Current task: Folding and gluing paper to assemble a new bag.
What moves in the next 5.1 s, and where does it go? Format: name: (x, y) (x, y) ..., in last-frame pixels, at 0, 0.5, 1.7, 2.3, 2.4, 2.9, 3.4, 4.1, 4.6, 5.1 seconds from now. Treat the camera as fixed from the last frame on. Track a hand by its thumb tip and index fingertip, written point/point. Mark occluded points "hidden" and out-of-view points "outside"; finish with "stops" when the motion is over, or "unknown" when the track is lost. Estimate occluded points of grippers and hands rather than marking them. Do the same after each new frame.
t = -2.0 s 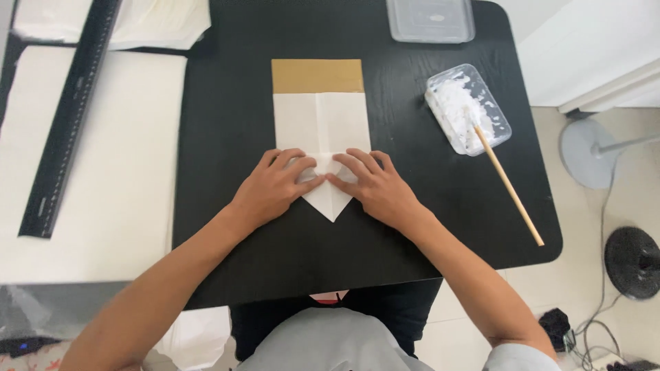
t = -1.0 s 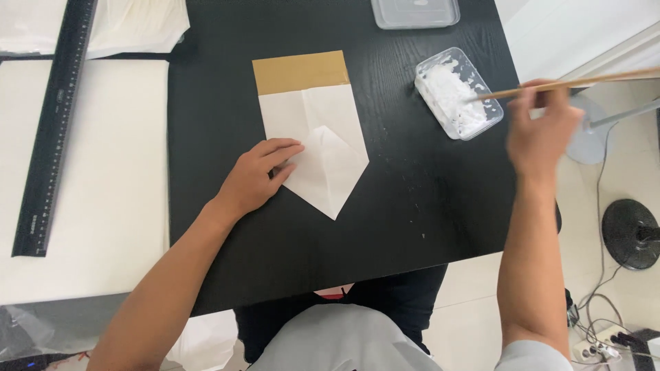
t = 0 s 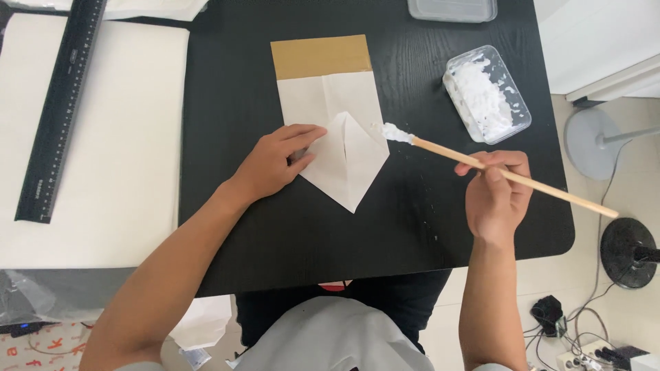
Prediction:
wooden glue stick: (502, 172) (422, 205) (440, 210) (587, 110) (587, 111) (586, 117) (507, 162) (403, 216) (397, 218) (388, 223)
right hand: (494, 165)/(483, 163) (403, 193)/(401, 187) (418, 188)/(413, 182) (550, 113)/(547, 111) (565, 113)/(558, 112) (582, 116)/(574, 112) (529, 162)/(513, 171) (387, 198)/(386, 191) (378, 200)/(375, 193) (369, 207)/(367, 196)

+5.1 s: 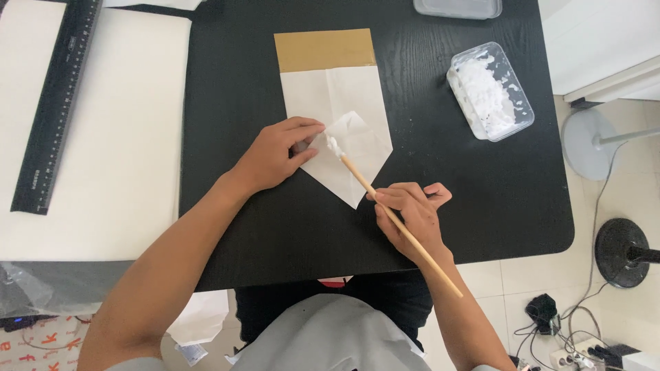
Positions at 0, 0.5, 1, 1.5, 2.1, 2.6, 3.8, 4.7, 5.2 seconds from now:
wooden glue stick: (395, 218) (500, 168) (495, 118) (483, 104) (483, 105) (469, 123) (578, 138) (532, 156) (532, 156)
left hand: (315, 149)/(323, 130) (309, 148)/(320, 129) (299, 151)/(312, 134) (298, 150)/(312, 135) (298, 151)/(313, 135) (299, 151)/(314, 135) (306, 146)/(315, 136) (311, 152)/(318, 134) (313, 155)/(317, 156)
right hand: (374, 203)/(371, 192) (481, 151)/(476, 149) (461, 111)/(449, 119) (449, 96)/(436, 105) (445, 99)/(434, 108) (425, 115)/(417, 121) (555, 123)/(553, 122) (406, 170)/(411, 141) (360, 158)/(350, 154)

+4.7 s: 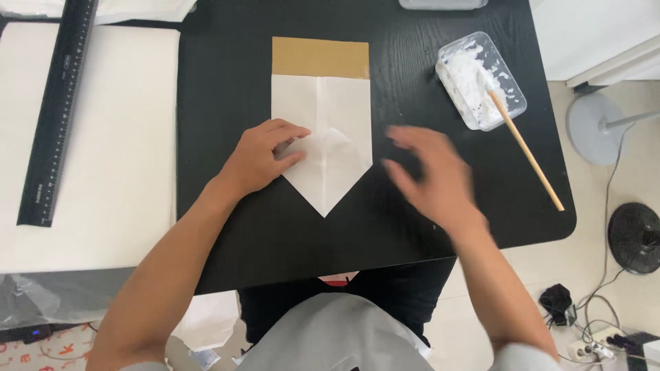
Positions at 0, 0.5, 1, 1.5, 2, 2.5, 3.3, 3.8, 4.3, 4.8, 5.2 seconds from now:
white paper bag with brown top band: (322, 121) (322, 123) (323, 123) (324, 123) (323, 122) (322, 124) (318, 150) (329, 200) (325, 200) (312, 174) (311, 153)
left hand: (301, 154)/(308, 136) (304, 158)/(308, 158) (305, 168)/(308, 175) (304, 177)/(314, 175) (298, 171)/(311, 173) (298, 212)/(313, 195) (325, 268)/(325, 226) (311, 284)/(312, 280) (320, 275)/(316, 278) (325, 241)/(333, 224) (324, 221)/(331, 202)
right hand: (396, 166)/(398, 137) (351, 157)/(340, 154) (353, 173)/(335, 173) (353, 184)/(334, 176) (359, 178)/(337, 175) (360, 187)/(335, 177) (352, 261)/(349, 218) (358, 273)/(366, 265) (359, 264)/(361, 259) (348, 259)/(341, 249) (382, 224)/(383, 205)

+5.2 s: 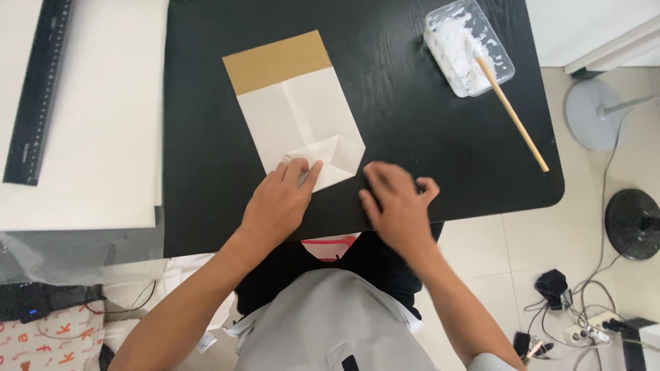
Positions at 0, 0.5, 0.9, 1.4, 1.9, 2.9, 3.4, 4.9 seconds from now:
white paper bag with brown top band: (296, 116) (300, 107) (301, 103) stops
wooden glue stick: (509, 108) (553, 68) (580, 32) (574, 44) (516, 107) (473, 153) (468, 161) (444, 171)
left hand: (310, 185)/(318, 167) (310, 184)/(304, 185) (310, 183)/(312, 182) (308, 180)/(315, 180) (312, 181)/(314, 181) (312, 183)/(317, 182) (314, 184)/(316, 182) (312, 183)/(308, 178)
right hand: (368, 188)/(369, 169) (538, 75)/(549, 58) (572, 29)/(557, 46) (563, 42)/(540, 70) (522, 97)/(509, 106) (455, 150)/(444, 153) (445, 156)/(433, 161) (406, 169)/(397, 171)

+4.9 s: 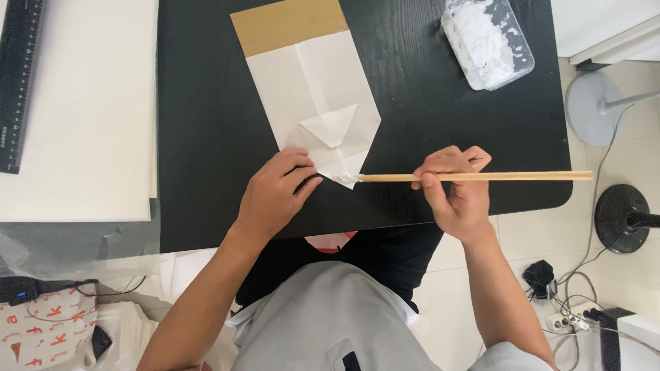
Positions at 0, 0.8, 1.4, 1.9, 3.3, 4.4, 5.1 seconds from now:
white paper bag with brown top band: (308, 89) (309, 89) (309, 89) (310, 88) (334, 136) (314, 119) (315, 124)
wooden glue stick: (467, 177) (451, 178) (466, 182) (490, 180) (518, 121) stops
left hand: (318, 178)/(314, 172) (319, 178)/(314, 173) (320, 177)/(313, 173) (319, 177)/(313, 173) (315, 197)/(327, 195) (323, 186)/(331, 172) (326, 191)/(332, 181)
right hand: (424, 171)/(414, 173) (416, 175)/(404, 172) (422, 177)/(410, 176) (443, 171)/(433, 173) unknown

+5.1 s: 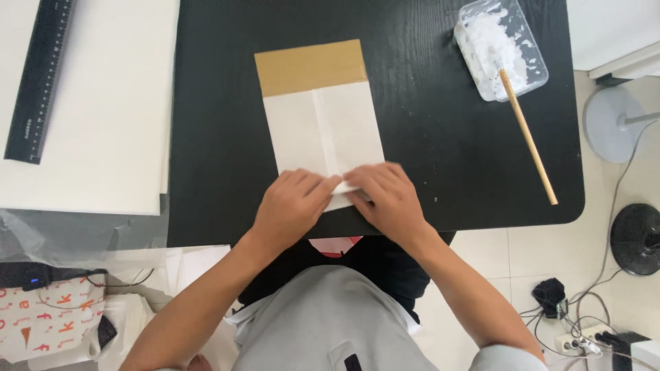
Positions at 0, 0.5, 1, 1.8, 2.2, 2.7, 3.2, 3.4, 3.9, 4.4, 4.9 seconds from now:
white paper bag with brown top band: (322, 128) (326, 171) (328, 147) (319, 122) (317, 109) stops
wooden glue stick: (525, 130) (525, 130) (525, 130) (525, 130) (561, 118) (590, 73) (513, 135) (479, 147) (452, 152) (514, 150) (577, 105)
left hand: (330, 194)/(336, 184) (320, 254)/(323, 247) (337, 236)/(325, 212) (321, 169)/(321, 165) (310, 166)/(320, 163) (325, 176)/(323, 159) (328, 173)/(324, 155) (329, 173)/(324, 157) (328, 171)/(326, 156) (329, 169)/(332, 137) (329, 171)/(339, 149)
right hand: (346, 193)/(344, 184) (361, 239)/(362, 233) (377, 206)/(378, 194) (375, 197)/(391, 179) (531, 133)/(580, 117) (611, 75)/(598, 74) (534, 125)/(521, 132) (495, 138)/(481, 143) (457, 146)/(444, 150) (564, 153)/(551, 154) (575, 110)/(573, 107)

